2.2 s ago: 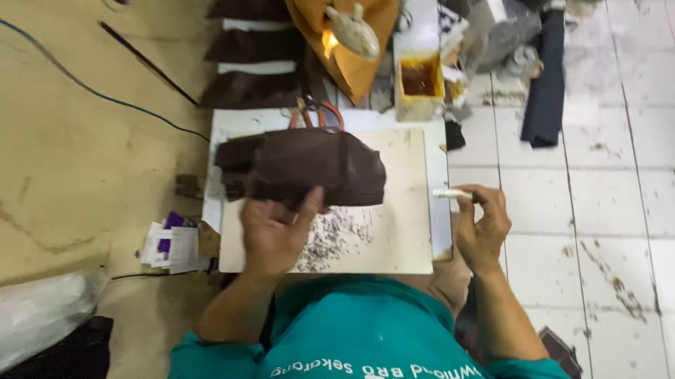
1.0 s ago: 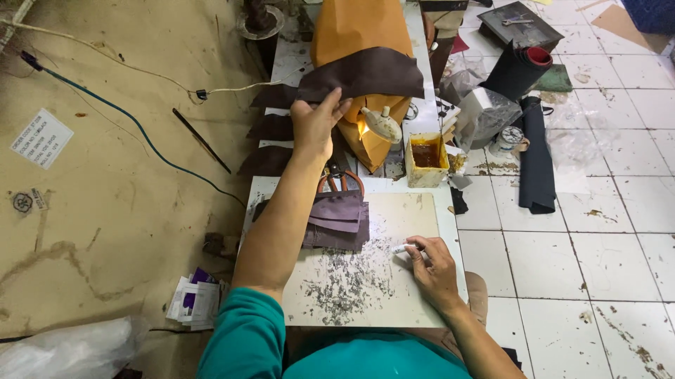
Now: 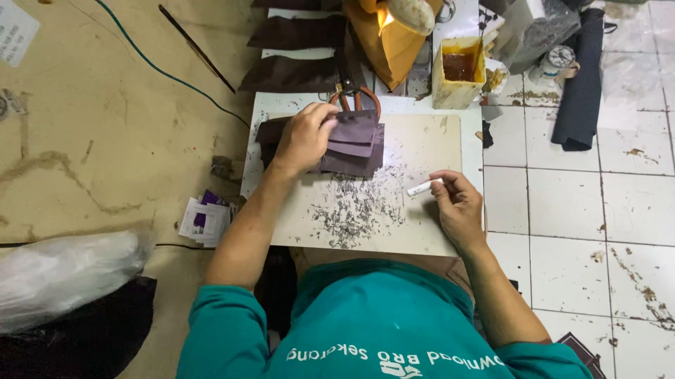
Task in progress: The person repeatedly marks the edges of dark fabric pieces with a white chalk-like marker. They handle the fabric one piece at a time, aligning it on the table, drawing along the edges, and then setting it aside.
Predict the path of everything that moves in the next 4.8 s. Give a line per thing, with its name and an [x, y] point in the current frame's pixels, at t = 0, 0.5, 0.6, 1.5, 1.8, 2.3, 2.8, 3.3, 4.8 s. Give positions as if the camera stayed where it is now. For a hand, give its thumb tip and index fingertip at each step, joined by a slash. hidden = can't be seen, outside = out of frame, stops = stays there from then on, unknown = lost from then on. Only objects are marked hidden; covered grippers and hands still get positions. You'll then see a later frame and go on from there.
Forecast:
white marker stick: [424, 187] [438, 181] [445, 177] [470, 53] [466, 58] [475, 56] [536, 93] [493, 166] [472, 174]
dark brown fabric piece: [332, 132] [338, 129] [338, 130] [416, 213] [380, 203] [381, 217] [430, 215] [403, 194] [406, 198]
left hand: [333, 123]/[340, 115] [351, 111]/[353, 111] [352, 114]/[352, 112] [362, 210]/[396, 203] [360, 203]/[362, 185] [389, 197]/[380, 192] [422, 198]/[442, 190] [431, 187]/[425, 172] [439, 180]/[438, 175]
right hand: [433, 181]/[432, 175] [449, 173]/[448, 167] [455, 170]/[455, 165] [472, 44]/[471, 43] [467, 44]/[468, 48] [479, 37]/[479, 46] [555, 71]/[549, 65] [501, 158]/[500, 148] [478, 166]/[476, 160]

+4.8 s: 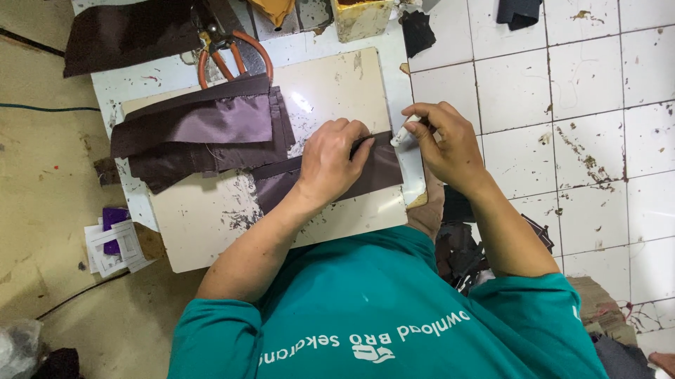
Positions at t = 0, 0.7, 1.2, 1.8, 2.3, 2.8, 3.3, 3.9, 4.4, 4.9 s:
white marker stick: [404, 133] [404, 139] [412, 136] [405, 149] [405, 154] [409, 175] [499, 128] outside outside [376, 20]
dark brown fabric piece: [335, 174] [334, 175] [334, 173] [333, 172] [331, 170] [331, 173] [394, 181] [373, 148] [371, 147] [368, 142]
left hand: [368, 143]/[365, 138] [370, 149]/[366, 142] [370, 145]/[365, 139] [366, 144]/[365, 133] [366, 143]/[367, 135] [363, 146]/[366, 135] [362, 172]/[354, 165] [345, 103]/[341, 98] [342, 102]/[337, 96] [338, 98]/[334, 92]
right hand: [409, 121]/[406, 114] [407, 130]/[405, 125] [416, 128]/[414, 118] [409, 141]/[405, 135] [409, 148]/[406, 141] [410, 170]/[408, 165] [514, 116]/[515, 108] outside outside outside

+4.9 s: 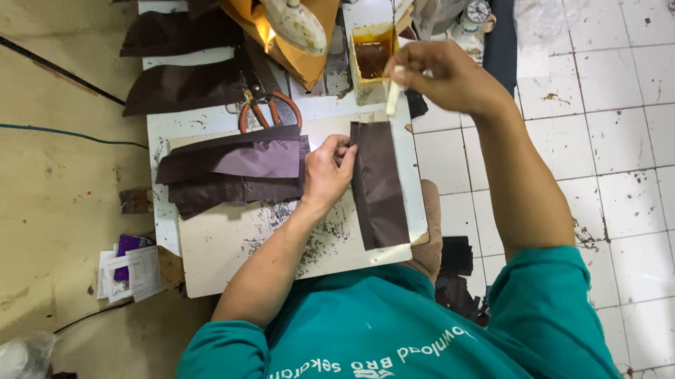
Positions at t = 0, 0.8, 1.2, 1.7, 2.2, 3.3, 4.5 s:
white marker stick: [394, 93] [397, 113] [398, 120] [400, 140] [403, 167] [415, 226] [437, 51]
dark brown fabric piece: [379, 185] [378, 184] [378, 184] [378, 184] [377, 184] [376, 182] [353, 182]
left hand: [355, 148]/[351, 143] [355, 148]/[350, 139] [356, 149]/[350, 140] [355, 153]/[349, 142] [354, 157]/[343, 138] [361, 162]/[348, 143] [342, 205]/[345, 223]
right hand: [391, 73]/[385, 78] [401, 102]/[399, 100] [402, 111]/[399, 106] [401, 132]/[400, 126] [403, 160]/[403, 155] [416, 226]/[415, 218] [440, 40]/[440, 38]

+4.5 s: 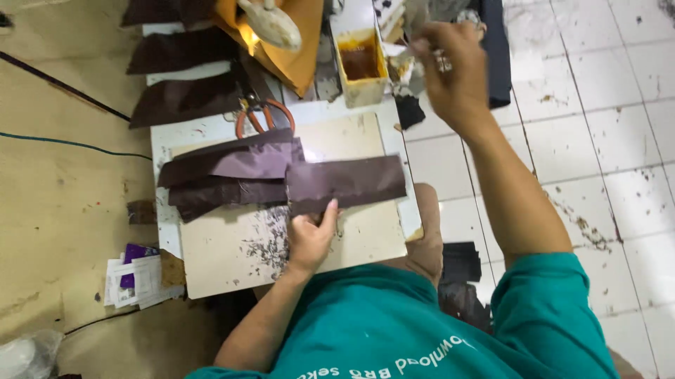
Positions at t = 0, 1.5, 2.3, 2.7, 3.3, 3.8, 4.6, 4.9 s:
white marker stick: [413, 53] [399, 144] [395, 157] [394, 158] [399, 186] [400, 192] stops
dark brown fabric piece: [346, 182] [330, 188] stops
left hand: [336, 205]/[340, 222] [323, 207]/[304, 226] [324, 208]/[304, 225] [327, 203]/[334, 213] [319, 212]/[323, 224] [322, 204]/[321, 213] [324, 202]/[323, 210] [318, 206]/[314, 214]
right hand: [415, 42]/[415, 41] [403, 133]/[400, 130] [395, 149]/[396, 145] [393, 150]/[396, 145] [399, 180]/[399, 174] [400, 189]/[402, 187] [400, 198]/[400, 196] [402, 203]/[402, 198]

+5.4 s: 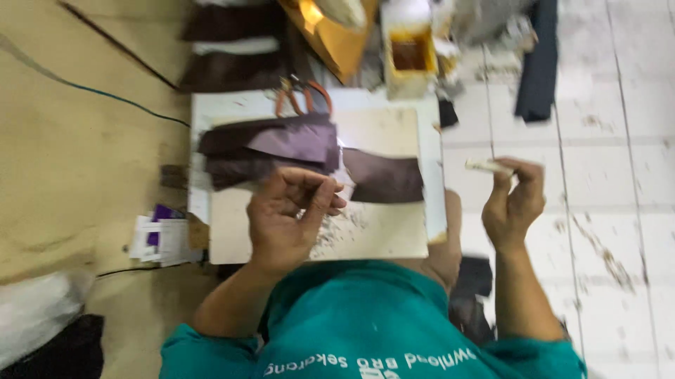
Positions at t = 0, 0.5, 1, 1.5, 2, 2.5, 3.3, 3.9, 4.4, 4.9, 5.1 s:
white marker stick: [486, 166] [440, 170] [412, 181] [381, 189] [388, 186] [409, 191] [473, 168] [425, 161] [421, 167] [390, 172] [382, 172]
dark brown fabric piece: [380, 177] [380, 177] [380, 177] [380, 177] [380, 177] [380, 177] [380, 206] [358, 54] outside hidden hidden
left hand: [332, 184]/[324, 180] [190, 178]/[173, 144] [128, 193]/[104, 174] [196, 211]/[197, 209] [250, 235]/[238, 222] [321, 226]/[312, 208] [334, 211]/[335, 212] unknown
right hand: [505, 169]/[504, 166] [458, 170]/[456, 166] [432, 178]/[430, 176] [397, 187]/[398, 182] [402, 184]/[404, 180] [426, 188]/[426, 184] [495, 171]/[490, 171] [443, 164]/[438, 159] [436, 170]/[434, 164] [419, 165]/[411, 161] [409, 170]/[403, 167]

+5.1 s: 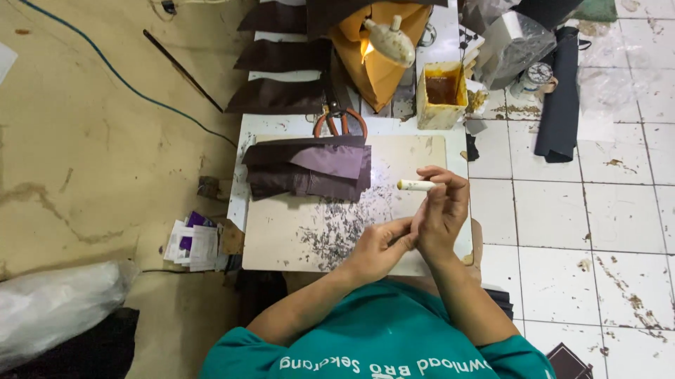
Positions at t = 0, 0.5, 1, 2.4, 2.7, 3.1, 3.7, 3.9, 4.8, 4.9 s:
white marker stick: [417, 185] [424, 179] [435, 164] [442, 80] [442, 87] [453, 95] [484, 165] [483, 175] [481, 190] [475, 191]
dark brown fabric piece: [306, 157] [306, 157] [306, 157] [308, 149] [310, 150] [310, 150] [314, 149] [314, 149] [394, 210] [396, 211]
left hand: [422, 238]/[426, 221] [437, 260]/[433, 234] [425, 232]/[424, 201] [329, 144]/[326, 134] [333, 142]/[329, 137] [331, 141]/[326, 133] [331, 139]/[333, 131] [329, 137]/[328, 132] [421, 198]/[419, 193] [421, 199]/[420, 194]
right hand: [443, 184]/[437, 182] [449, 175]/[438, 172] [460, 167]/[449, 162] [443, 68]/[447, 65] [444, 71]/[446, 69] [456, 79]/[452, 82] [495, 153]/[492, 147] [497, 163]/[492, 163] [488, 183]/[491, 176] [480, 185]/[483, 178]

